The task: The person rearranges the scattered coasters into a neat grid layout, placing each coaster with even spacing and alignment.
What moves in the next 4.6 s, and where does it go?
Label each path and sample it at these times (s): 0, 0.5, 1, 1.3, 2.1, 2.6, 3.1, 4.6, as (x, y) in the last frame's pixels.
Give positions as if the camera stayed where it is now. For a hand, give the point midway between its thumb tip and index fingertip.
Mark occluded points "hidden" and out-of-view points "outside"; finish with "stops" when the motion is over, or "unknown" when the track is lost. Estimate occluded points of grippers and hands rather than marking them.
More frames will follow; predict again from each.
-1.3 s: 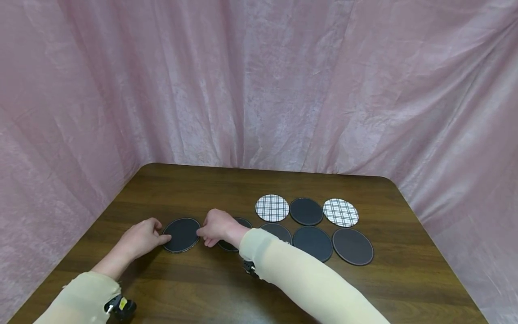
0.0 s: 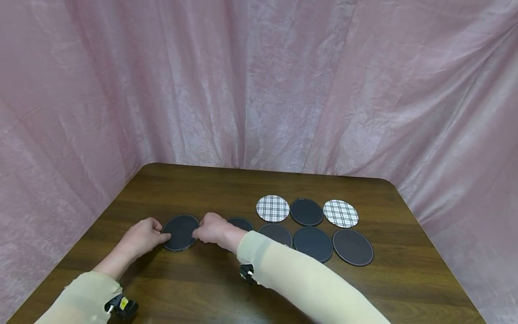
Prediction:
dark gray round coaster: (180, 232) (186, 225) (202, 215) (213, 208) (231, 199) (237, 200) (239, 202) (240, 204)
left hand: (163, 233) (169, 224) (185, 215) (196, 209) (215, 199) (222, 199) (224, 202) (225, 205)
right hand: (197, 238) (202, 224) (217, 212) (227, 205) (245, 196) (251, 197) (252, 200) (253, 202)

